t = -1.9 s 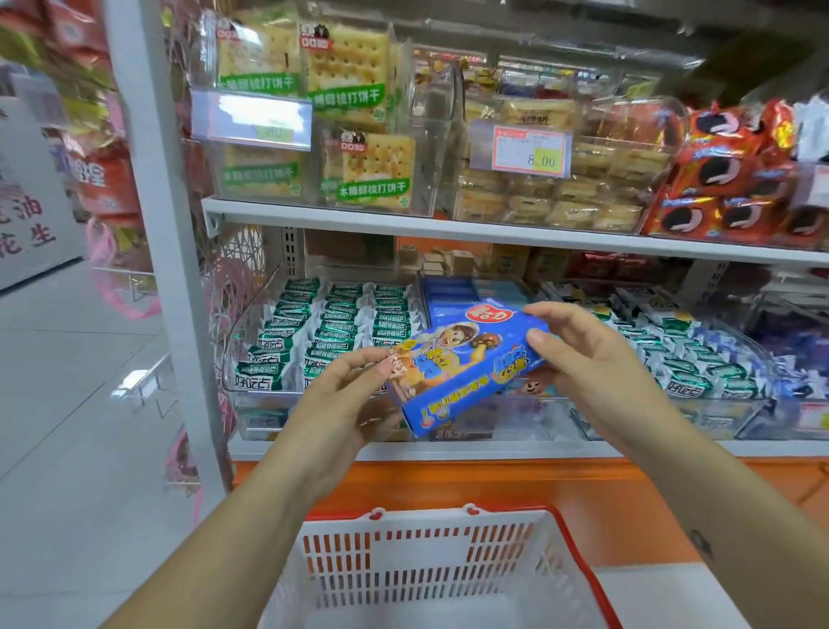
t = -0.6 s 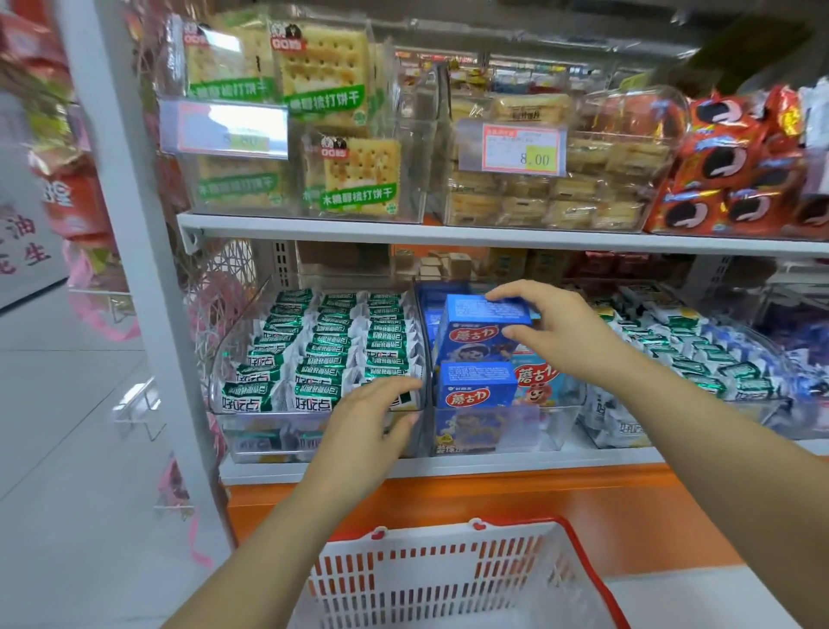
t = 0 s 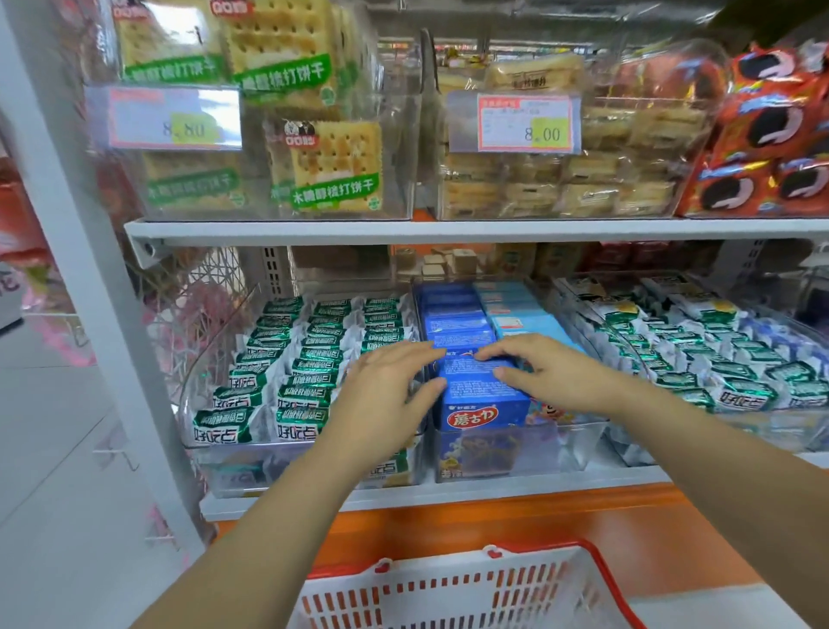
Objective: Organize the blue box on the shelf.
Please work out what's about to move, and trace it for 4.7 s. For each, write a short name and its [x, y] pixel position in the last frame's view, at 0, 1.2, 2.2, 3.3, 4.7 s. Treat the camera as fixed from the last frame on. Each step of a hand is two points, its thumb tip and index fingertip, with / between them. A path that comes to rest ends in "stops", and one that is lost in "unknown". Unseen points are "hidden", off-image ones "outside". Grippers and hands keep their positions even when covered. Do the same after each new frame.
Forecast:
blue biscuit box: [462, 340] [479, 314] [457, 438] [446, 420] [462, 415]
left hand: [442, 377]/[445, 341] [451, 375]/[458, 352] [415, 440]/[406, 382] [355, 399]/[381, 404] [381, 428]/[343, 339]
right hand: [491, 368]/[472, 353] [492, 299]/[481, 268] [521, 489]/[505, 365] [530, 355]/[499, 394] [541, 435]/[556, 405]

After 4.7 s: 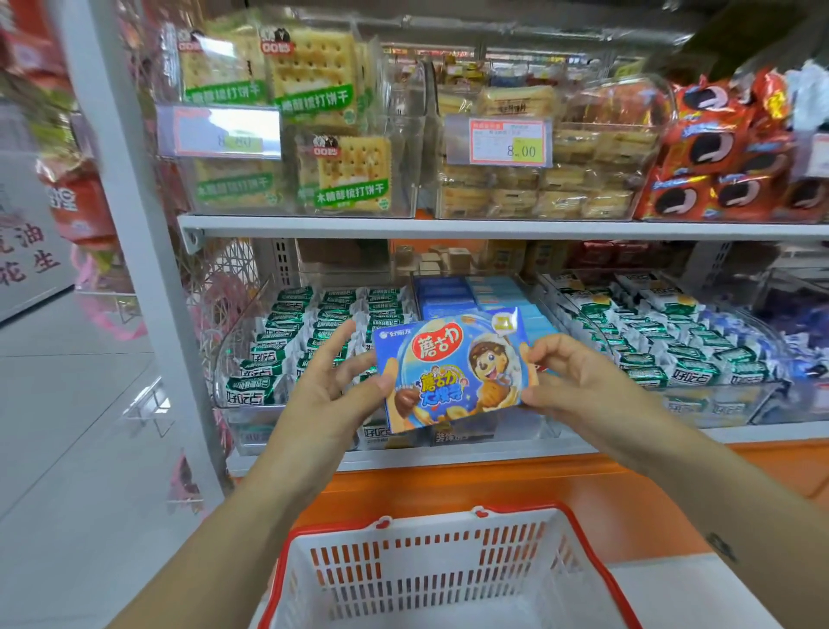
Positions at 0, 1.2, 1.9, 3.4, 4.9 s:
blue biscuit box: [453, 367] [478, 366] [468, 283] [456, 325] [456, 325]
blue biscuit box: [448, 309] [448, 309] [448, 309] [453, 314] [492, 333]
left hand: [392, 377]/[360, 312] [444, 359]/[466, 368] [444, 310]/[457, 262] [440, 308]/[437, 299] [471, 345]/[460, 255]
right hand: [517, 392]/[528, 365] [520, 394]/[513, 351] [503, 359]/[504, 318] [481, 357]/[476, 322] [527, 357]/[548, 292]

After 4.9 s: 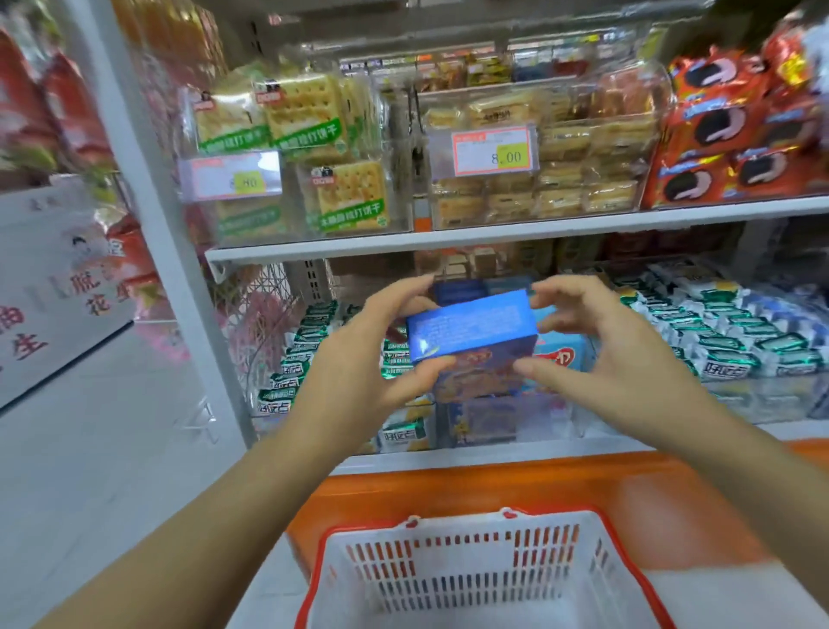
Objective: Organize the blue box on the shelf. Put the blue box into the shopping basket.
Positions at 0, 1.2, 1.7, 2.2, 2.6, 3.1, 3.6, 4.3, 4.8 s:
blue biscuit box: [473, 342] outside [474, 623] stops
blue biscuit box: hidden hidden [464, 314] [464, 314] [464, 314] [466, 309] [461, 314] [398, 342] [401, 330]
left hand: [448, 355]/[431, 271] [413, 599]/[405, 542] [424, 558]/[425, 519] [374, 394]/[384, 375] [371, 383]/[375, 368] [370, 380]/[375, 367] [374, 368]/[380, 339] [339, 366]/[334, 322] [341, 355]/[359, 341]
right hand: [509, 363]/[526, 299] outside [514, 579]/[499, 548] [483, 368]/[472, 362] [474, 306]/[472, 288] [470, 309]/[469, 287] [486, 320]/[478, 291] [450, 381]/[435, 324] [462, 300]/[451, 262]

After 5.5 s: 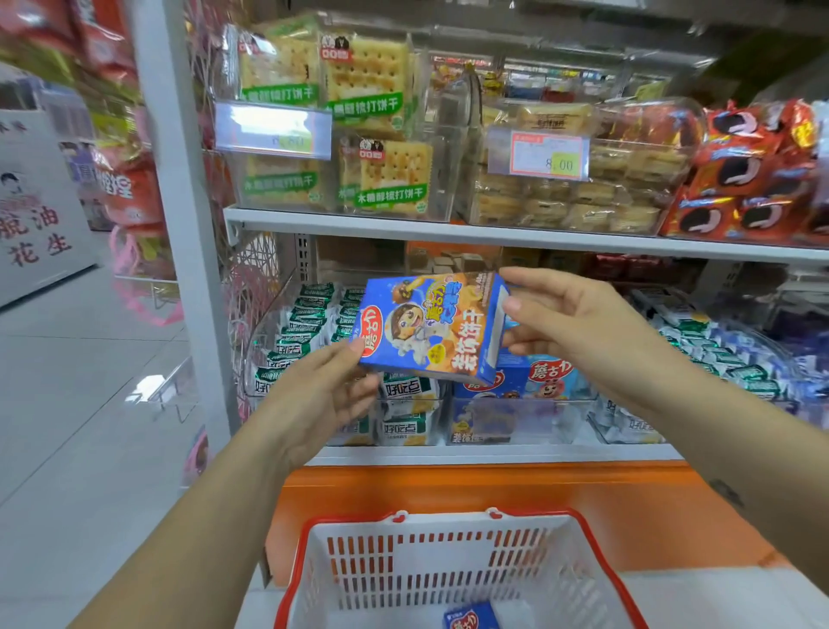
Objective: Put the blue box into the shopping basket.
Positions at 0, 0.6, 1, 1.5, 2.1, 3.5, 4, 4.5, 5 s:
blue biscuit box: [431, 326] [440, 337] [456, 345] [451, 330] [488, 307] [479, 316] stops
blue biscuit box: hidden hidden hidden hidden hidden [463, 303] [465, 305] [501, 295] [501, 317]
left hand: [366, 341]/[377, 346] [382, 346]/[373, 296] [423, 369]/[400, 292] [445, 336]/[397, 310] [436, 342]/[433, 318] [484, 344]/[471, 316] [481, 345]/[473, 317] [482, 340]/[467, 313] [485, 342]/[487, 274]
right hand: [501, 299]/[491, 272] [496, 372]/[506, 336] [502, 381]/[514, 361] [443, 425]/[435, 330] [523, 325]/[498, 284] [484, 299]/[478, 275] [474, 308]/[475, 288] [522, 304]/[523, 274] [528, 331]/[525, 287]

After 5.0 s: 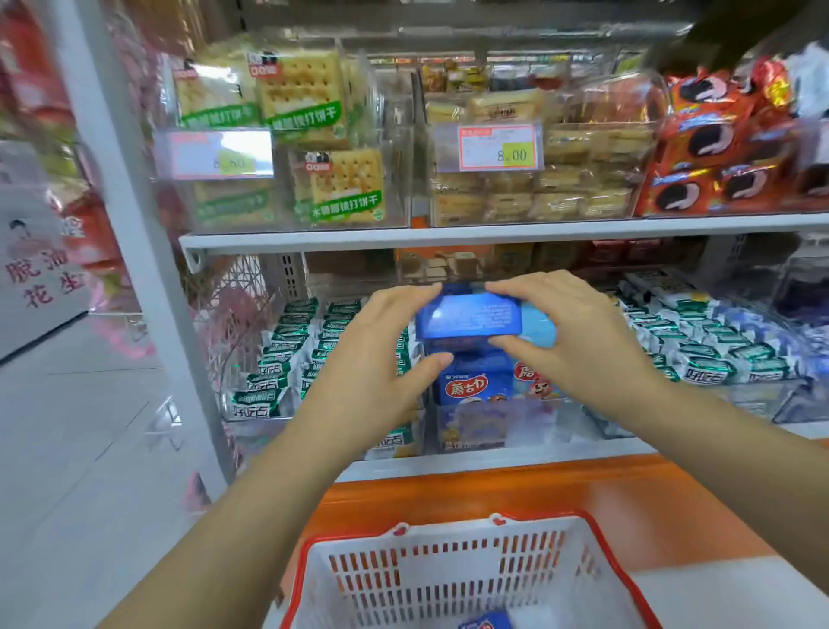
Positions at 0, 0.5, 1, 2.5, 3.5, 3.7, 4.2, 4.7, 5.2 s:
blue biscuit box: [469, 320] [444, 401] [444, 424] [467, 414] [466, 415] [467, 432] [477, 439] [458, 419] [471, 401]
left hand: [445, 349]/[441, 278] [397, 420]/[398, 376] [388, 427]/[402, 401] [386, 405]/[401, 384] [407, 443]/[411, 395] [437, 455]/[455, 397] [435, 451]/[433, 402] [453, 455]/[456, 436] [426, 409]/[409, 346]
right hand: [490, 333]/[486, 287] [498, 434]/[492, 379] [511, 409]/[507, 372] [555, 367]/[523, 388] [531, 434]/[522, 388] [500, 469]/[489, 395] [511, 451]/[495, 403] [511, 422]/[487, 396] [520, 404]/[528, 337]

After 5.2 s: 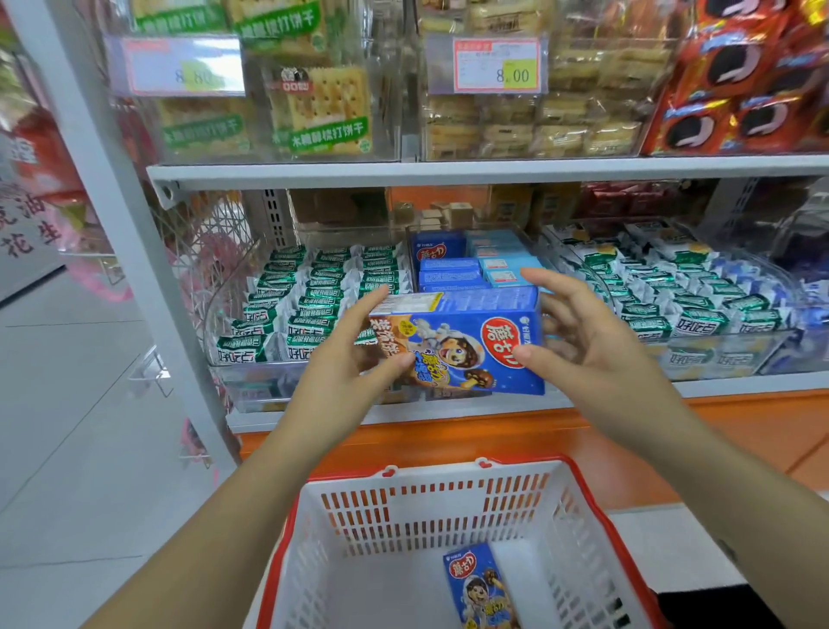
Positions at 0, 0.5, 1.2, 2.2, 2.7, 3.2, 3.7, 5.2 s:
blue biscuit box: [459, 341] [460, 257] [448, 232] [446, 255] stops
blue biscuit box: [439, 246] hidden hidden [440, 244] [462, 231] [474, 310] [449, 370] [470, 360]
left hand: [413, 352]/[396, 287] [417, 272]/[406, 232] [415, 251]/[404, 226] [445, 280]/[438, 250] [439, 275]/[429, 251] [453, 333]/[449, 276] [411, 370]/[395, 343] [407, 374]/[411, 355]
right hand: [509, 346]/[520, 276] [506, 283]/[521, 236] [459, 235]/[454, 202] [437, 252]/[439, 239] [471, 242]/[472, 211] [486, 332]/[495, 261] [507, 411]/[501, 358] [537, 342]/[515, 339]

